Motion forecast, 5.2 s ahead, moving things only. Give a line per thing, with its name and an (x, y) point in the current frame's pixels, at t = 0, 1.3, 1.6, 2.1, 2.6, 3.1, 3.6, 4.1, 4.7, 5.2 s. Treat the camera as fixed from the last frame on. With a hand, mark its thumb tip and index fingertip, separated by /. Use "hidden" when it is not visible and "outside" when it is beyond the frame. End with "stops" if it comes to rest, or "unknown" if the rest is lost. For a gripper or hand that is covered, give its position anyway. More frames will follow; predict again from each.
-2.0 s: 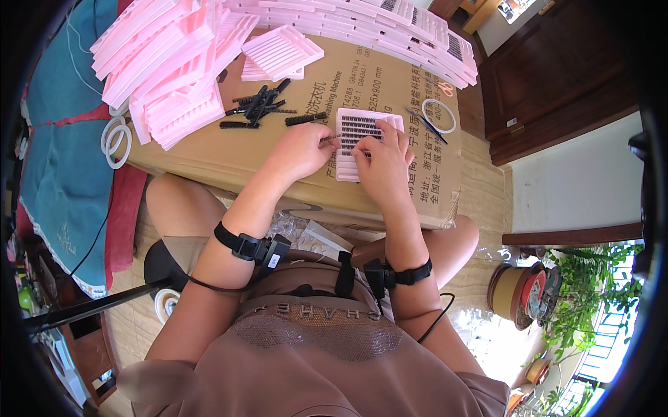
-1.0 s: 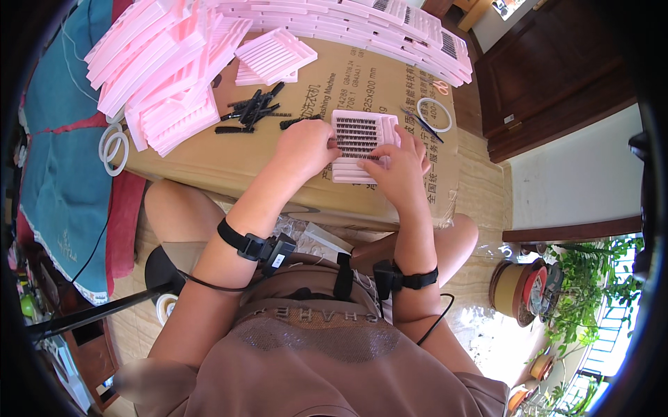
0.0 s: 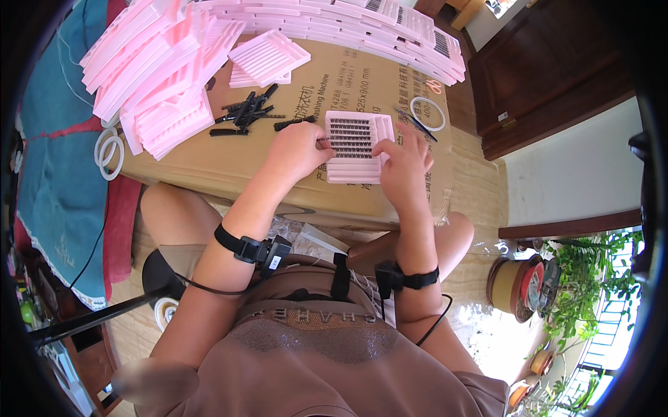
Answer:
black eyelash strip: hidden (341, 147) (338, 154) (336, 155) (340, 159) (351, 159) stops
black eyelash strip: hidden hidden hidden hidden hidden hidden hidden hidden (317, 117) (345, 136)
left hand: (330, 155)/(322, 150) (324, 150)/(325, 147) (323, 154)/(324, 149) (320, 154)/(323, 150) (327, 156)/(324, 151) (327, 155)/(325, 150) (328, 157)/(324, 152) (276, 121)/(279, 114) (306, 116)/(309, 109) (332, 146)/(343, 130)
right hand: (385, 159)/(377, 155) (358, 149)/(359, 142) (349, 157)/(352, 155) (346, 156)/(348, 156) (349, 160)/(354, 159) (370, 161)/(376, 161) (381, 163)/(374, 158) (351, 163)/(339, 158) (326, 112)/(320, 120) (360, 135)/(358, 137)

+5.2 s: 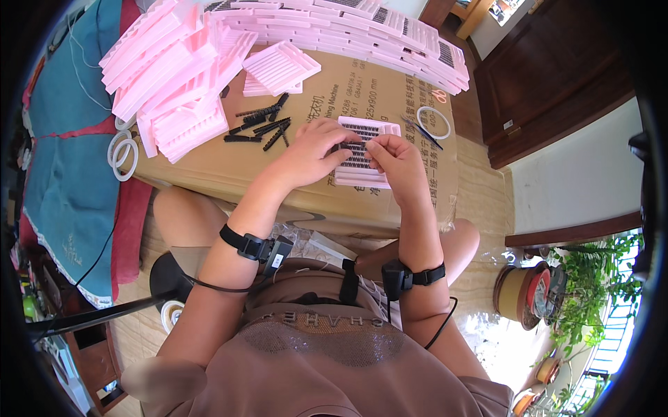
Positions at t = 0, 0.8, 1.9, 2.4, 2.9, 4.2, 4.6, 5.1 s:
black eyelash strip: (355, 144) (365, 143) (340, 167) (352, 169) (353, 169) (360, 169) (355, 168) (355, 168)
left hand: (342, 154)/(352, 138) (328, 153)/(328, 145) (332, 168)/(333, 164) (336, 168)/(332, 163) (335, 167)/(332, 163) (336, 168)/(333, 165) (336, 168)/(333, 165) (322, 147)/(325, 146)
right hand: (369, 143)/(366, 145) (370, 152)/(368, 146) (354, 168)/(356, 169) (366, 175)/(375, 173) (359, 176)/(367, 173) (382, 173)/(385, 172) (399, 171)/(394, 166) (365, 169)/(354, 168)

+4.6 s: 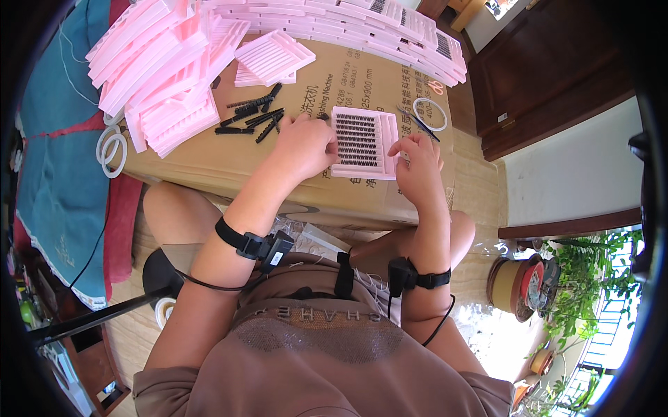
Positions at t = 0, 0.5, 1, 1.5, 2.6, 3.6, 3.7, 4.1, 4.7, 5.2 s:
black eyelash strip: (357, 164) (357, 164) (357, 164) (357, 164) (357, 164) (357, 164) (357, 164) (357, 164) (357, 164) (362, 151)
black eyelash strip: hidden hidden hidden (332, 105) (342, 166) (352, 168) (356, 168) (355, 167) (353, 168) (358, 156)
left hand: (331, 160)/(327, 157) (316, 138)/(319, 137) (234, 95)/(238, 89) (325, 110)/(330, 102) (324, 164)/(328, 160) (332, 164)/(328, 161) (333, 164)/(329, 162) (331, 163)/(328, 161) (331, 162)/(329, 161) (321, 143)/(319, 142)
right hand: (395, 163)/(390, 158) (360, 161)/(349, 159) (368, 155)/(359, 152) (344, 111)/(330, 104) (353, 165)/(354, 164) (367, 169)/(374, 170) (374, 170)/(381, 170) (376, 169)/(383, 169) (386, 169)/(373, 169) (373, 161)/(373, 157)

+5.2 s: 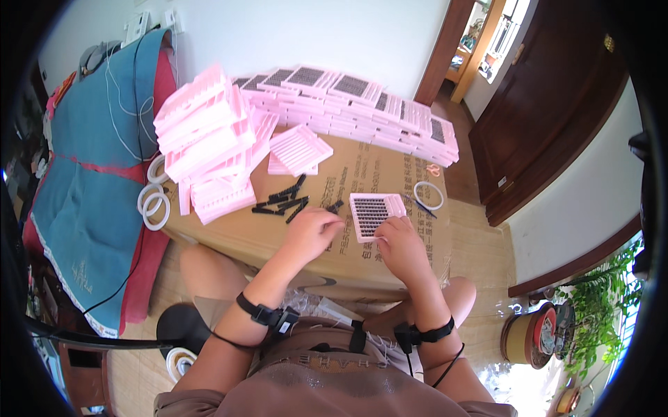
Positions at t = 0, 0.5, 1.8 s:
pink lash tray with rows of lashes: (378, 217) (358, 85) (327, 90)
left hand: (339, 226)/(337, 225) (291, 208)/(289, 210) (178, 271)/(179, 269)
right hand: (380, 239)/(380, 236) (351, 95)/(352, 92) (461, 296)/(459, 296)

